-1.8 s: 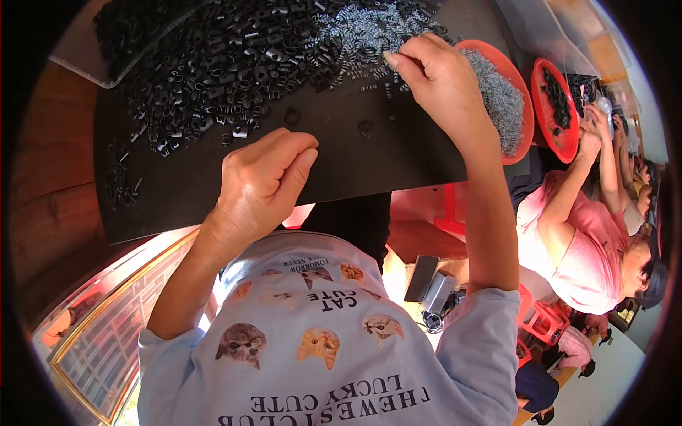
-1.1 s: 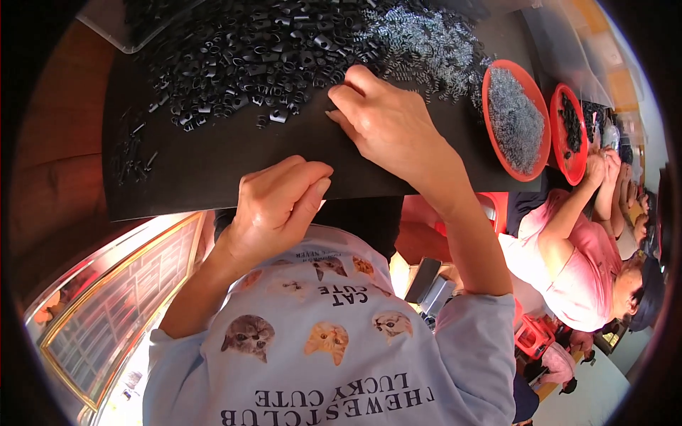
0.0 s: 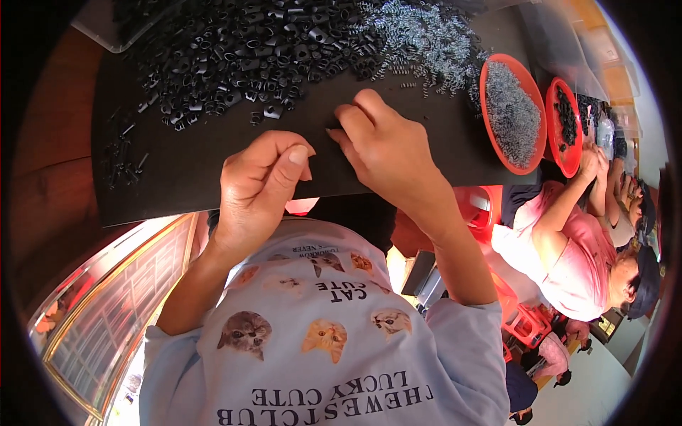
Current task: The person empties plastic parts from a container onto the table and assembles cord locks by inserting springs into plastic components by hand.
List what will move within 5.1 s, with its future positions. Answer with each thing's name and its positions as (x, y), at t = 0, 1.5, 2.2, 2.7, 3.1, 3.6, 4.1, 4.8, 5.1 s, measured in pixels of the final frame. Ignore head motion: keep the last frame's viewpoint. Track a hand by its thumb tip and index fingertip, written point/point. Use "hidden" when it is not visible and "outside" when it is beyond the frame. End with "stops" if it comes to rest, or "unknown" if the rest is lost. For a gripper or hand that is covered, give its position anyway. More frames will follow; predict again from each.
black plastic cord lock housing: (332, 125) (347, 153) (332, 141) (337, 146) (325, 144) (333, 149) (334, 152) (328, 147) (329, 144)
small metal spring: hidden (418, 94) (369, 114) (339, 138) hidden hidden hidden hidden hidden
black plastic cord lock plunger: hidden hidden hidden hidden hidden hidden hidden (327, 91) (358, 118)
left hand: (302, 149)/(308, 154) (337, 158)/(335, 171) (320, 143)/(333, 161) (323, 145)/(334, 165) (315, 146)/(333, 159) (317, 154)/(334, 161) (318, 155)/(331, 170) (316, 146)/(324, 169) (316, 142)/(326, 166)
right hand: (340, 130)/(348, 117) (428, 99)/(426, 88) (378, 124)/(378, 112) (341, 134)/(341, 133) (339, 164)/(325, 133) (338, 79)/(336, 75) (334, 84)/(338, 79) (336, 101)/(326, 89) (353, 128)/(355, 118)

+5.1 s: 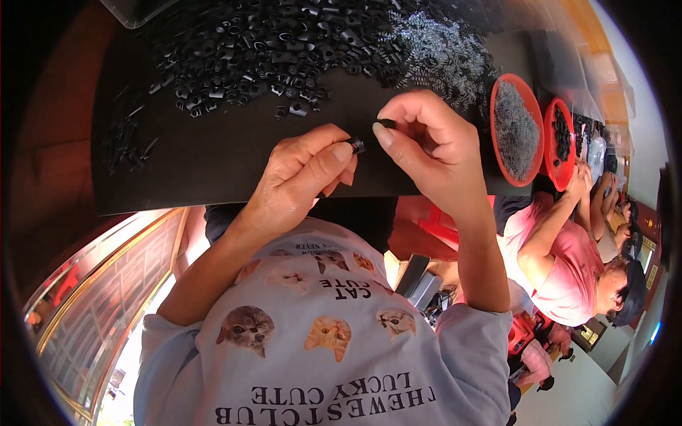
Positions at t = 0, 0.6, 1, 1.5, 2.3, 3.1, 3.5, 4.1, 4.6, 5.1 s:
black plastic cord lock housing: (356, 146) (360, 140) (362, 140) (360, 139) (360, 139) (375, 150) (354, 130) (355, 146) (370, 135) hidden
black plastic cord lock plunger: (386, 124) (372, 138) (373, 137) (367, 139) (365, 138) (379, 152) (361, 139) (362, 151) (378, 140) hidden
left hand: (345, 143)/(350, 167) (351, 136)/(349, 168) (354, 137)/(348, 169) (354, 139)/(347, 170) (353, 142)/(354, 165) (321, 125)/(349, 152) (348, 132)/(354, 130) (342, 141)/(356, 149) (321, 126)/(347, 141) (336, 138)/(351, 151)
right hand: (380, 133)/(383, 123) (387, 130)/(385, 133) (385, 131)/(385, 136) (379, 137)/(385, 144) (373, 139)/(371, 138) (369, 154)/(389, 140) (348, 154)/(373, 142) (357, 158)/(375, 134) (359, 137)/(397, 136) outside

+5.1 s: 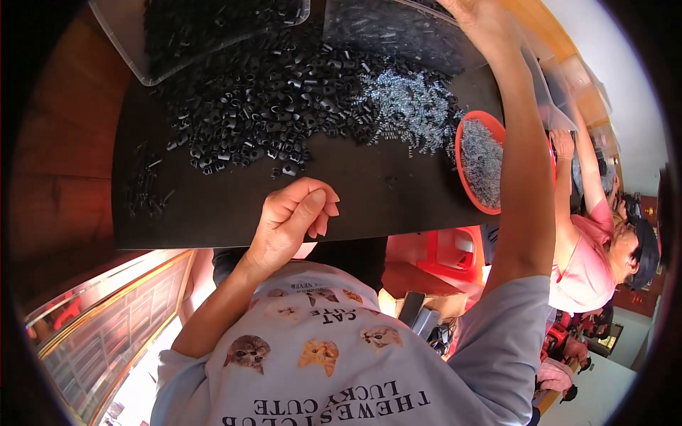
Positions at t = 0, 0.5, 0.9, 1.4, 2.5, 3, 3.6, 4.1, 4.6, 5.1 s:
black plastic cord lock housing: hidden hidden (331, 108) (340, 190) (330, 195) (329, 194) (324, 191) (319, 186) (324, 188) (324, 188)
small metal spring: hidden hidden hidden hidden hidden (389, 140) (327, 185) hidden hidden hidden
left hand: (320, 191)/(334, 201) (331, 199)/(339, 209) (328, 197)/(340, 206) (332, 190)/(331, 199) (320, 194)/(333, 204) (317, 194)/(330, 203) (311, 188)/(328, 200) (306, 183)/(324, 196) (314, 188)/(328, 204) (313, 188)/(327, 204)
right hand: outside (354, 107)/(358, 104) (337, 115)/(342, 106) (348, 193)/(347, 179) (409, 140)/(406, 135) (399, 147)/(391, 136) (329, 180)/(330, 183) (333, 205)/(318, 177) (350, 147)/(346, 139) (349, 148)/(349, 139)

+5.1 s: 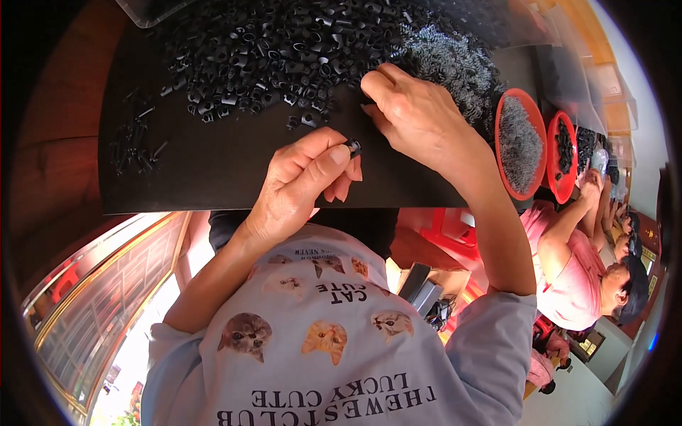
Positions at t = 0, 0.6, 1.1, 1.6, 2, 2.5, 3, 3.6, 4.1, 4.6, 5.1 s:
black plastic cord lock plunger: (367, 101) (373, 128) (366, 147) (366, 153) (361, 151) (364, 134) (363, 138) (364, 145) (360, 144) (359, 144) (361, 135)
left hand: (339, 147)/(353, 167) (334, 142)/(352, 162) (346, 148)/(351, 176) (352, 151)/(351, 182) (346, 148)/(347, 178) (345, 142)/(354, 164) (344, 145)/(360, 159) (350, 149)/(360, 162) (348, 143)/(353, 169) (350, 149)/(356, 168) (349, 140)/(357, 163)
right hand: (381, 104)/(382, 94) (381, 128)/(381, 121) (379, 144)/(382, 143) (379, 150)/(380, 156) (371, 147)/(376, 153) (368, 151)/(367, 131) (375, 136)/(372, 131) (373, 142)/(373, 146) (366, 139)/(362, 136) (373, 144)/(368, 141) (368, 138)/(367, 134)

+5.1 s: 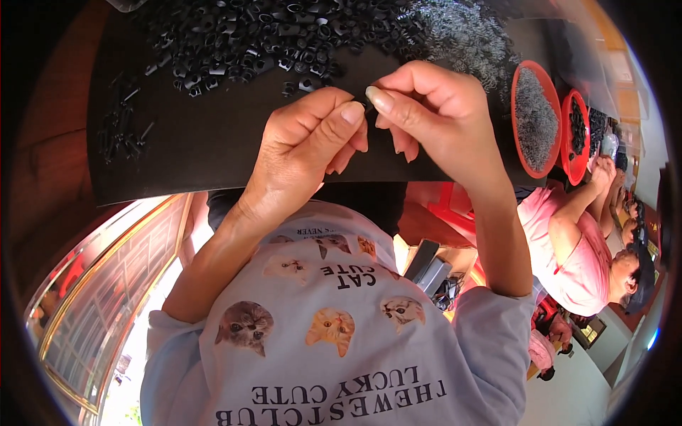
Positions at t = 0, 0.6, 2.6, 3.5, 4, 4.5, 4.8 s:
black plastic cord lock housing: hidden hidden hidden (384, 23) (359, 43) (329, 74) (307, 98)
left hand: (354, 106)/(364, 132) (353, 110)/(368, 120) (362, 128)/(379, 144) (364, 130)/(373, 145) (304, 94)/(340, 93) (295, 91)/(318, 87) (301, 93)/(317, 96)
right hand: (376, 104)/(374, 100) (366, 129)/(380, 96) unknown

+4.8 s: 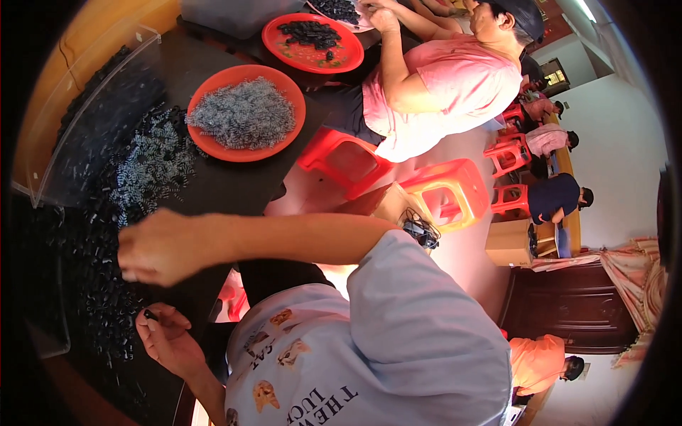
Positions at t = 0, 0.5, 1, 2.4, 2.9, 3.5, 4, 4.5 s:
black plastic cord lock housing: (150, 315) (156, 312) (161, 312) (175, 302) (167, 304) stops
small metal spring: hidden hidden hidden (151, 225) (144, 243) (154, 303) hidden hidden
left hand: (145, 319)/(153, 307) (149, 316)/(161, 305) (157, 316)/(164, 305) (177, 307)/(178, 302) (168, 310)/(172, 304) stops
right hand: (136, 280)/(141, 269) (138, 251)/(134, 242) (142, 262)/(135, 254) (160, 217)/(158, 213) (152, 243)/(143, 241) (157, 301)/(156, 300) (172, 287)/(150, 294) (149, 245)/(143, 240)

